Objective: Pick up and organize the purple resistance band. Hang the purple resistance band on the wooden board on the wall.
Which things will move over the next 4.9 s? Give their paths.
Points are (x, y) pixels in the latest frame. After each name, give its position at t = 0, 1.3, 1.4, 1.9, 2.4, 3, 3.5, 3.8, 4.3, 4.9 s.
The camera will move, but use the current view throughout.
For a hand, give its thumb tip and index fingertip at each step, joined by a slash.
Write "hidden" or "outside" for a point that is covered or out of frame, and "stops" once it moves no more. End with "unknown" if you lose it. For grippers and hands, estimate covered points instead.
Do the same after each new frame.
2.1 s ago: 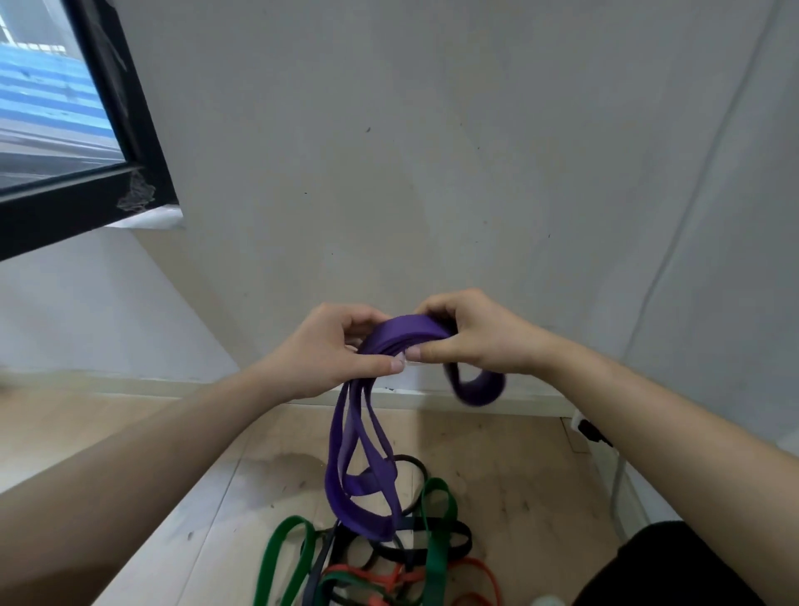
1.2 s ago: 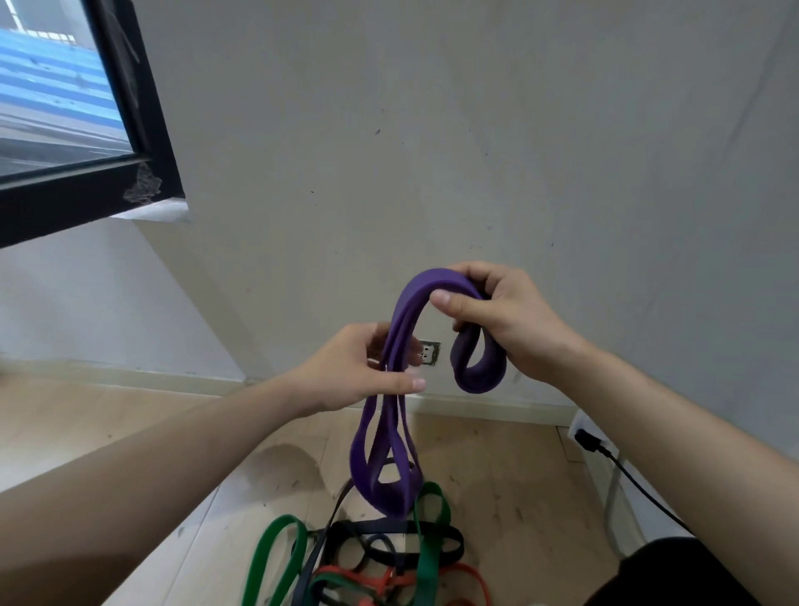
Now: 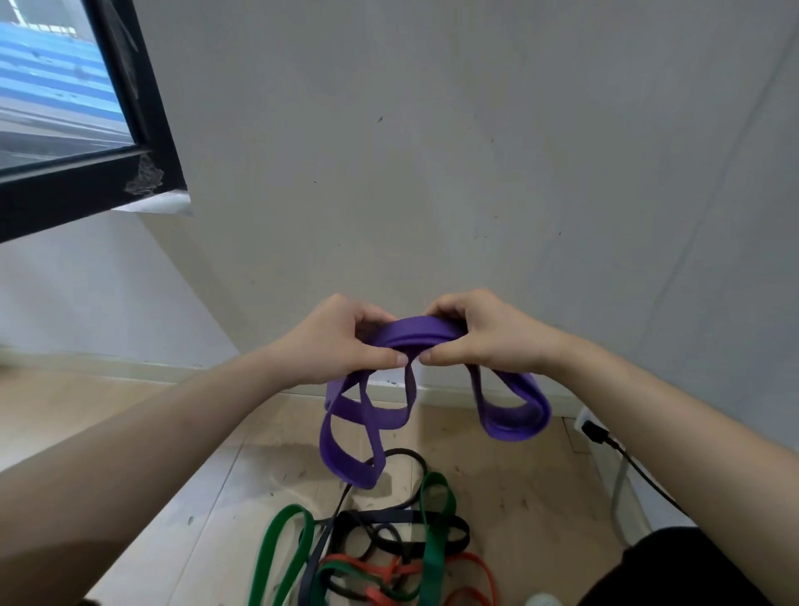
purple resistance band: (412, 331) (534, 135) (589, 97) hidden outside outside outside outside (569, 102) (569, 102)
green resistance band: (434, 550) (434, 550) (434, 550) hidden hidden hidden hidden hidden hidden outside
left hand: (405, 359)/(411, 341) (451, 299)/(445, 262) (451, 272)/(442, 233) outside outside outside outside outside (456, 217)/(468, 204) (350, 580)/(355, 557)
right hand: (421, 358)/(421, 338) (484, 218)/(478, 211) (501, 206)/(499, 193) outside outside outside outside outside (536, 219)/(535, 206) (432, 572)/(424, 533)

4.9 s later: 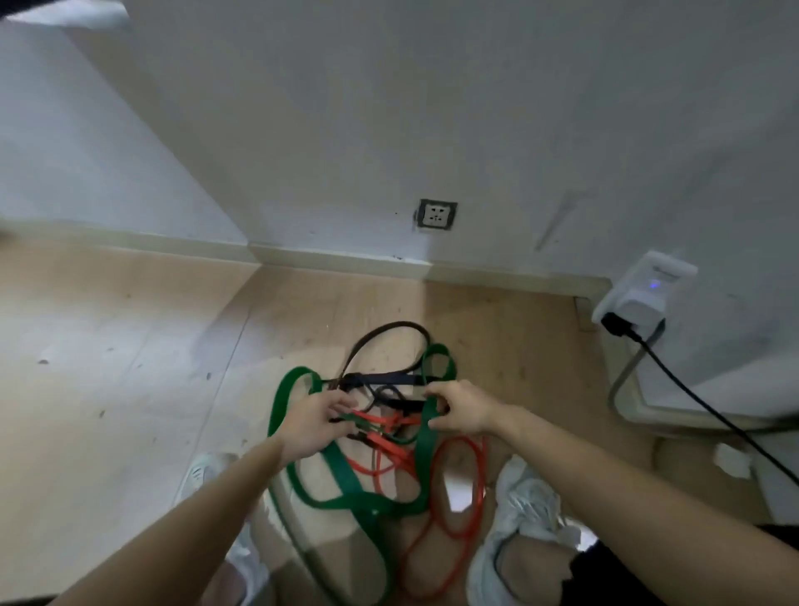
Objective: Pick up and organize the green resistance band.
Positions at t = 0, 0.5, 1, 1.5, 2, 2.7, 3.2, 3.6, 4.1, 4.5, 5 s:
green resistance band: (362, 497) (369, 504) (337, 403) (332, 407) (319, 337) (336, 113) (355, 120) (376, 4) (437, 181) (439, 177) (401, 211)
left hand: (353, 428)/(357, 410) (336, 518)/(344, 487) (342, 387)/(342, 386) (378, 183)/(381, 137) (374, 188)/(380, 174) (316, 136)/(333, 113) (286, 170)/(276, 151) (340, 176)/(328, 162) (427, 228)/(427, 203) (491, 188)/(448, 157) (431, 194)/(429, 181)
right hand: (428, 425)/(423, 393) (451, 436)/(446, 422) (460, 273)/(483, 269) (432, 15)/(469, 18) (409, 211)/(436, 188) (406, 266)/(409, 252) (449, 202)/(454, 205) (492, 68)/(491, 34) (495, 10)/(492, 5) (514, 1)/outside (532, 52)/(524, 46)

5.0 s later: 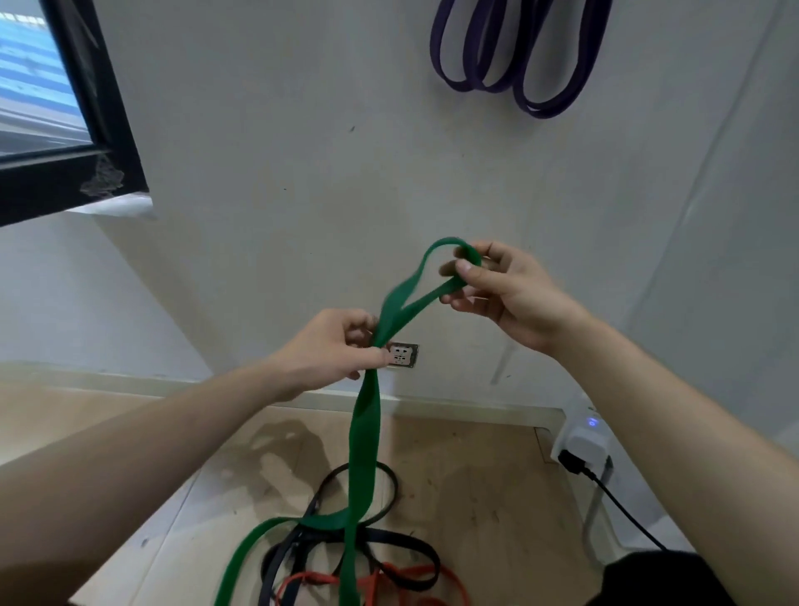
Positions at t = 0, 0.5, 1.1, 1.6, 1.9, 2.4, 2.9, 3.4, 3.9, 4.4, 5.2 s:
green resistance band: (367, 406) (325, 419) (381, 371) (427, 323) (443, 337) (433, 333) (389, 267) (366, 304) (378, 281) (391, 310) (324, 395)
left hand: (392, 357)/(390, 347) (359, 374)/(363, 359) (398, 399)/(395, 362) (429, 388)/(432, 362) (481, 377)/(448, 327) (426, 364)/(435, 332) (372, 285)/(374, 263) (380, 319)/(386, 293) (375, 396)/(377, 354) (344, 358)/(339, 319) (366, 318)/(363, 284)
right hand: (457, 268)/(453, 260) (420, 366)/(411, 308) (408, 281)/(407, 275) (514, 192)/(516, 193) (501, 203)/(501, 199) (552, 220)/(549, 228) (492, 343)/(494, 336) (370, 342)/(362, 321) (410, 270)/(402, 262) (496, 281)/(487, 281) (358, 366)/(349, 313)

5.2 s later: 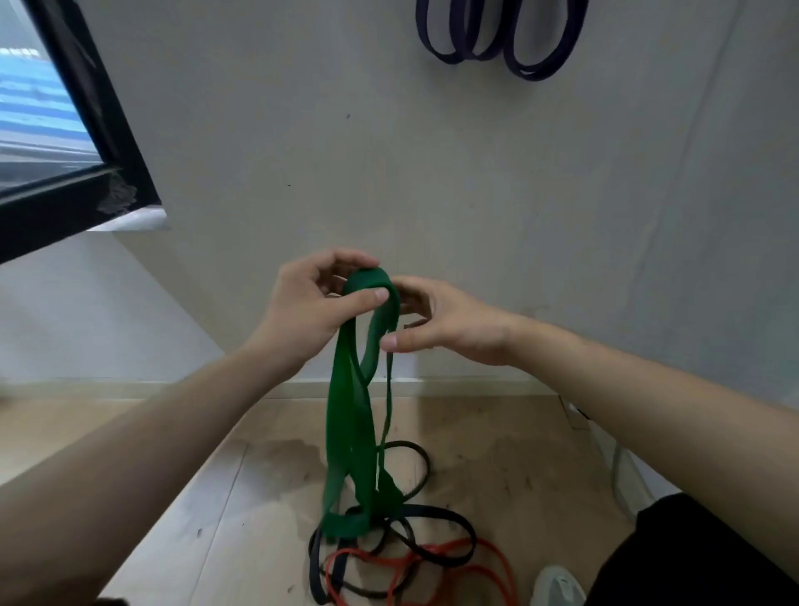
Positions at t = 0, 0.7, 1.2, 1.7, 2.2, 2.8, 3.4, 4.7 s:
green resistance band: (350, 375) (386, 265) (399, 264) (384, 299) (391, 301) (409, 305) (411, 274) (418, 241)
left hand: (382, 299)/(375, 266) (391, 346)/(386, 316) (390, 315)/(388, 270) (393, 316)/(402, 266) (394, 337)/(394, 303) (387, 364)/(385, 348) (398, 338)/(396, 292) (399, 331)/(386, 294)
right hand: (379, 344)/(365, 296) (401, 259)/(393, 243) (484, 234)/(473, 222) (432, 356)/(413, 323) (416, 323)/(399, 294) (420, 304)/(405, 280) (441, 269)/(428, 246) (437, 239)/(427, 220)

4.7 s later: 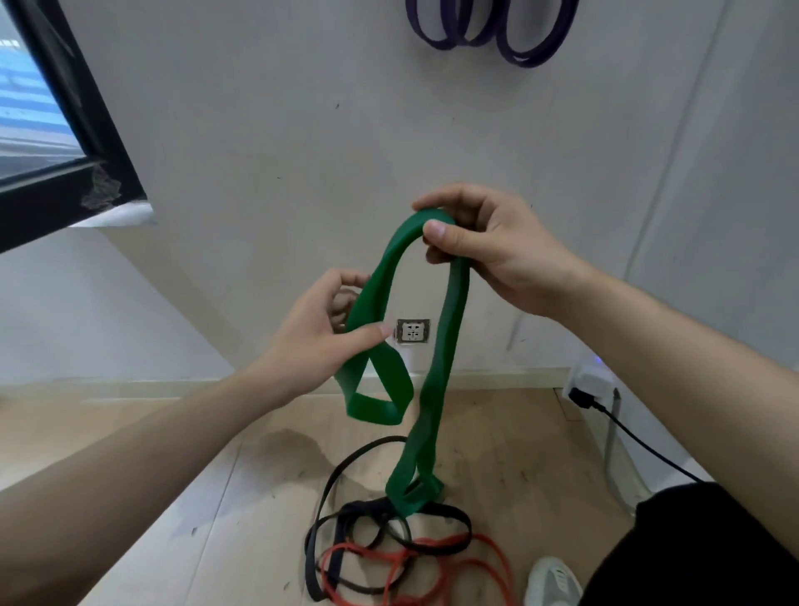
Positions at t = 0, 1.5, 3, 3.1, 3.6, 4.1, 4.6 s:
green resistance band: (408, 235) (405, 287) (450, 284) (460, 271) (469, 287) (419, 338) (408, 324)
left hand: (389, 327)/(376, 289) (384, 351)/(385, 297) (323, 332)/(321, 317) (311, 331)/(315, 311) (338, 371)/(331, 336) (418, 375)/(413, 336) (383, 308)/(375, 295)
right hand: (427, 232)/(417, 213) (419, 270)/(408, 255) (468, 285)/(464, 275) (467, 281)/(465, 269) (466, 310)/(448, 277) (425, 356)/(405, 323) (408, 390)/(402, 376)

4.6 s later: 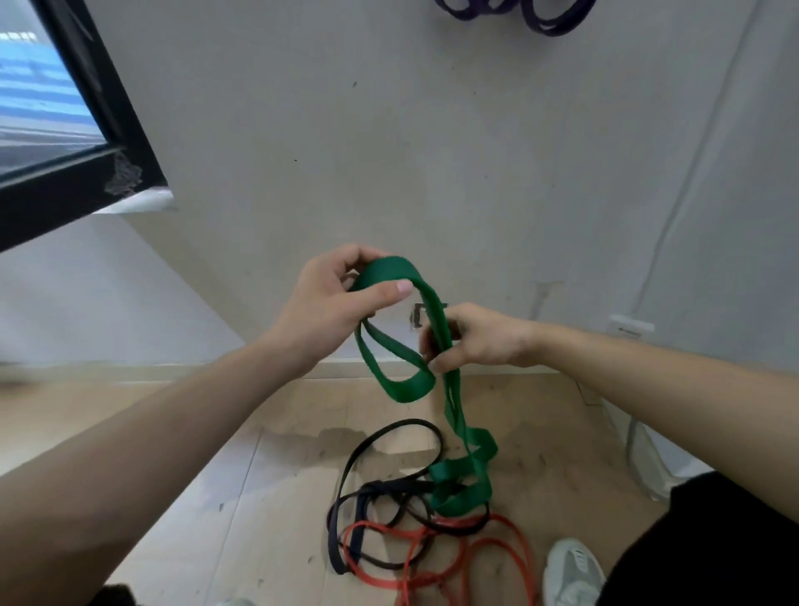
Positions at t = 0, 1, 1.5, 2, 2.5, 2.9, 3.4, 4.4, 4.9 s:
green resistance band: (431, 304) (408, 208) (406, 260) (376, 237) (409, 207) (411, 236) (418, 340) (408, 290) (391, 292)
left hand: (407, 287)/(399, 273) (396, 310)/(390, 278) (406, 270)/(400, 260) (331, 255)/(334, 250) (394, 271)/(389, 240) (396, 285)/(393, 251) (404, 297)/(404, 263) (431, 315)/(421, 307) (411, 313)/(410, 295)
right hand: (430, 370)/(425, 356) (415, 232)/(412, 204) (406, 354)/(397, 329) (433, 292)/(426, 274) (422, 225)/(415, 201) (426, 270)/(402, 202) (426, 259)/(405, 236) (517, 182)/(505, 169) (462, 308)/(444, 262)

